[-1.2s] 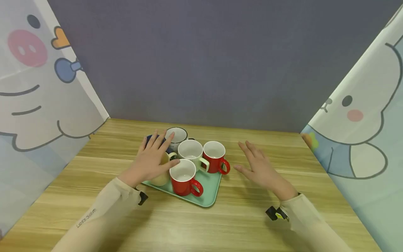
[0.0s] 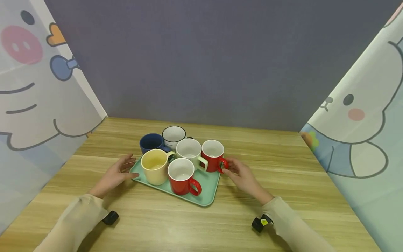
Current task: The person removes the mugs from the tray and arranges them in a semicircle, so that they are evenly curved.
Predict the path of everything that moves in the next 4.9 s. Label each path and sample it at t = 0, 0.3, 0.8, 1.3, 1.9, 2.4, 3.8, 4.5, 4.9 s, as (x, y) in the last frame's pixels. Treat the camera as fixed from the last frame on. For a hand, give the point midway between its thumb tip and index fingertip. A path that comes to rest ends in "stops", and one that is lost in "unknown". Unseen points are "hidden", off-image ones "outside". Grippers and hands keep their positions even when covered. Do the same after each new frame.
red mug with white interior: (213, 155) (213, 155) (213, 155) (213, 157) (228, 149) (237, 154) (241, 164) stops
right hand: (223, 168) (221, 166) (222, 168) (225, 166) (242, 161) (252, 166) (258, 176) (260, 159) (247, 158)

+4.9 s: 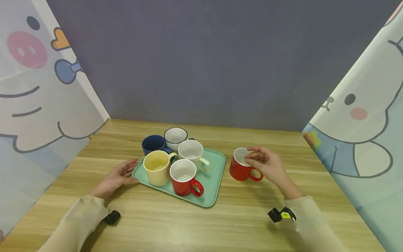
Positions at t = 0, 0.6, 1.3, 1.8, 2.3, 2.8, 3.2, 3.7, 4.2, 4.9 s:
pale green mug: (191, 153) (191, 153) (191, 153) (191, 153) (192, 154) (199, 149) (206, 141) (225, 131) (244, 128) (259, 137)
right hand: (248, 158) (221, 161) (202, 165) (201, 166) (204, 164) (212, 157) (222, 149) (242, 138) (261, 136) (276, 146)

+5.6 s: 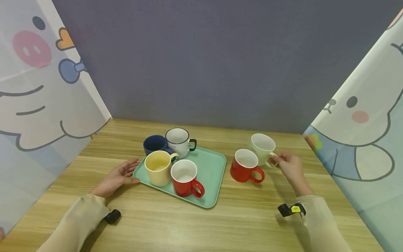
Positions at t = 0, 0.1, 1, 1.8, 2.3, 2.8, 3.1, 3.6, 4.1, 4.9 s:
right hand: (276, 159) (275, 159) (270, 161) (271, 159) (279, 151) (268, 150) (251, 155) (217, 174) (196, 190) (196, 190)

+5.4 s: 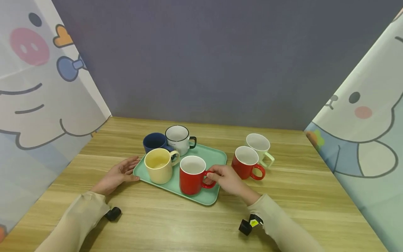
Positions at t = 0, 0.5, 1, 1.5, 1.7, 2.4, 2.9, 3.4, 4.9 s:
red mug with white interior: (192, 176) (207, 158) (231, 135) (249, 125) (257, 122) (278, 121) (283, 129) (283, 142) (278, 150)
right hand: (205, 180) (223, 164) (249, 142) (265, 133) (273, 130) (295, 129) (299, 136) (297, 149) (295, 155)

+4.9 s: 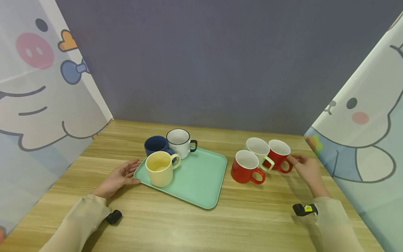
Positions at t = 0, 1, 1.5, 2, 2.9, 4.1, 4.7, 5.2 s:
yellow mug: (159, 169) (159, 169) (159, 169) (159, 169) (159, 169) (162, 170) (173, 169) (186, 157)
right hand: (294, 158) (248, 151) (212, 159) (189, 161) (171, 159) (175, 170) (185, 167) (200, 157)

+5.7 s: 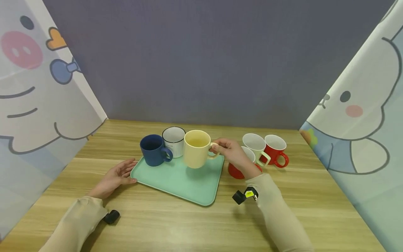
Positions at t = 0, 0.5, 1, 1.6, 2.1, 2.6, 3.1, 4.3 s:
yellow mug: (196, 149) (214, 141) (233, 135) (259, 129) (284, 131) (303, 135) (311, 142) (295, 159)
right hand: (211, 147) (229, 141) (250, 136) (277, 132) (304, 135) (323, 140) (331, 150) (310, 169)

